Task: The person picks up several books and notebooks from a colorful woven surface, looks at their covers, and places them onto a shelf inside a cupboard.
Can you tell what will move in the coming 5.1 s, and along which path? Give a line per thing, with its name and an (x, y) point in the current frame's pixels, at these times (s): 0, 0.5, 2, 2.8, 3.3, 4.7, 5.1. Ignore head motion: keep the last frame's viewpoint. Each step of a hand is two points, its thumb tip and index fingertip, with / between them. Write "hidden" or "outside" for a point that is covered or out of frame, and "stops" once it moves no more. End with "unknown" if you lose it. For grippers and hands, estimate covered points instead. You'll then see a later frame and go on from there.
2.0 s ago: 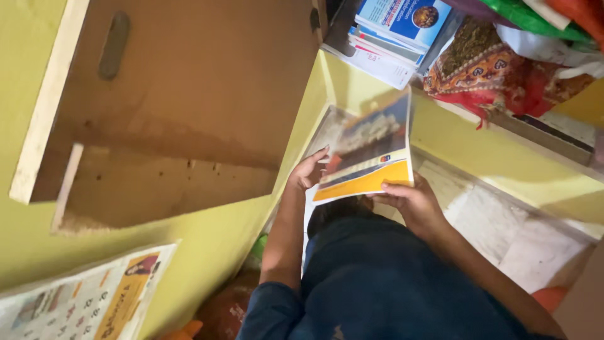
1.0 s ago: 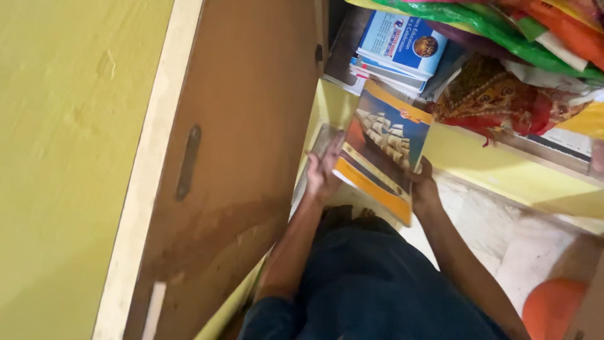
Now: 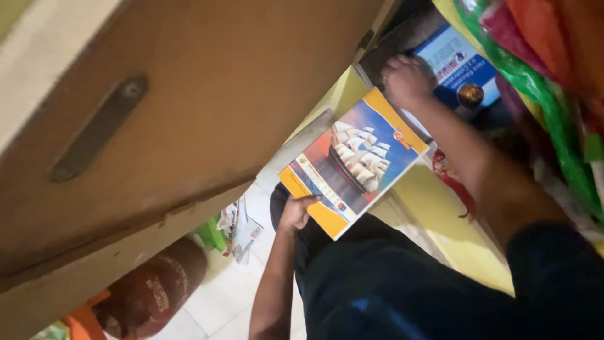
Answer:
orange notebook with sailing ship cover: (354, 162) (351, 170) (410, 111) (398, 100) (392, 94) (392, 94) hidden
stack of books with blue top cover: (455, 74) (456, 61) (455, 83) (448, 78) (449, 88) (449, 88) hidden
left hand: (319, 199)/(318, 185) (321, 213)/(317, 200) (403, 118)/(400, 104) (424, 98)/(421, 97) (423, 103)/(394, 103) (384, 272)/(384, 248) outside
right hand: (389, 83)/(387, 77) (392, 90)/(383, 82) (409, 77)/(411, 70) (390, 85)/(393, 84) (422, 182)/(422, 169) (408, 320)/(411, 318) outside

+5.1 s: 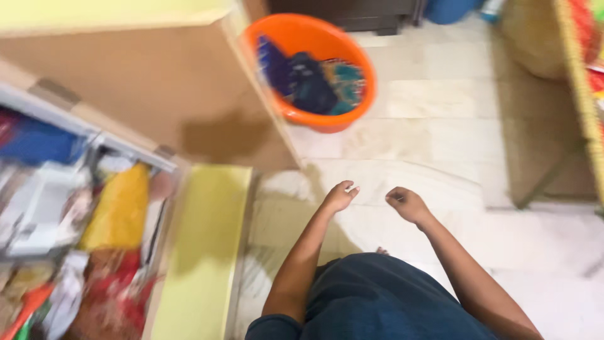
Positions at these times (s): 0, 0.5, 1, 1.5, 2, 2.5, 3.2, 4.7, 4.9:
left hand: (360, 189)/(353, 183) (485, 211)/(478, 204) (534, 152)/(531, 149) (574, 98)/(566, 99) (598, 105)/(588, 102) (601, 117)/(597, 102) outside outside outside
right hand: (385, 201)/(385, 200) (506, 210)/(503, 211) (526, 165)/(524, 169) (574, 142)/(567, 147) outside outside outside outside outside

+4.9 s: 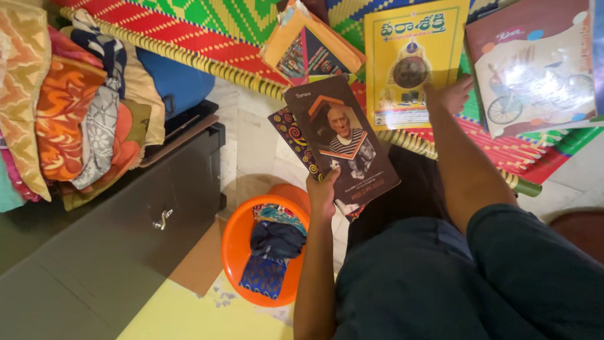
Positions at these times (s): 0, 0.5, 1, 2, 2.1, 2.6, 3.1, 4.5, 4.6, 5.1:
dark Picasso notebook bunched with a patterned notebook: (341, 140) (343, 141) (401, 99) (434, 67) (428, 63) (430, 71) (418, 152) outside outside outside
stack of yellow books: (412, 66) (409, 68) (444, 62) (444, 62) (444, 62) (372, 51) (363, 139) outside outside outside
left hand: (338, 169)/(332, 162) (340, 167)/(333, 160) (377, 141)/(372, 125) (397, 100)/(390, 87) (385, 96)/(372, 83) (389, 87)/(377, 79) (379, 154)/(376, 148) outside outside outside
right hand: (424, 86)/(468, 74) (423, 92)/(451, 77) (470, 100)/(496, 93) (436, 99)/(453, 83) (432, 99)/(460, 82) (428, 92)/(457, 89) (429, 150)/(432, 148) outside outside outside

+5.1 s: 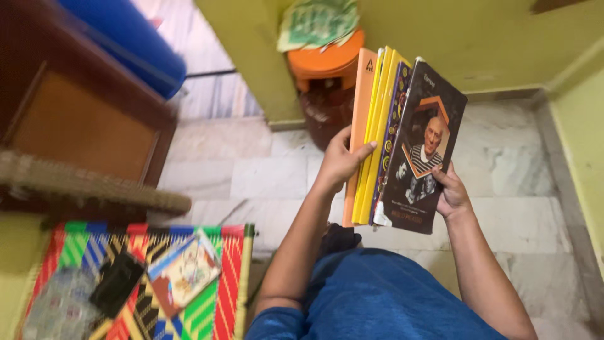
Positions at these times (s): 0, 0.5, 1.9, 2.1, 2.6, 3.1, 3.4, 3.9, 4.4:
dark Picasso notebook bunched with a patterned notebook: (421, 147) (442, 114) outside outside outside outside outside outside outside
stack of yellow books: (374, 137) (400, 97) outside outside outside outside outside outside outside
left hand: (376, 145)/(367, 129) (389, 94)/(397, 89) outside outside outside outside outside outside outside
right hand: (434, 168)/(432, 148) (444, 140)/(447, 121) outside outside outside outside outside outside outside

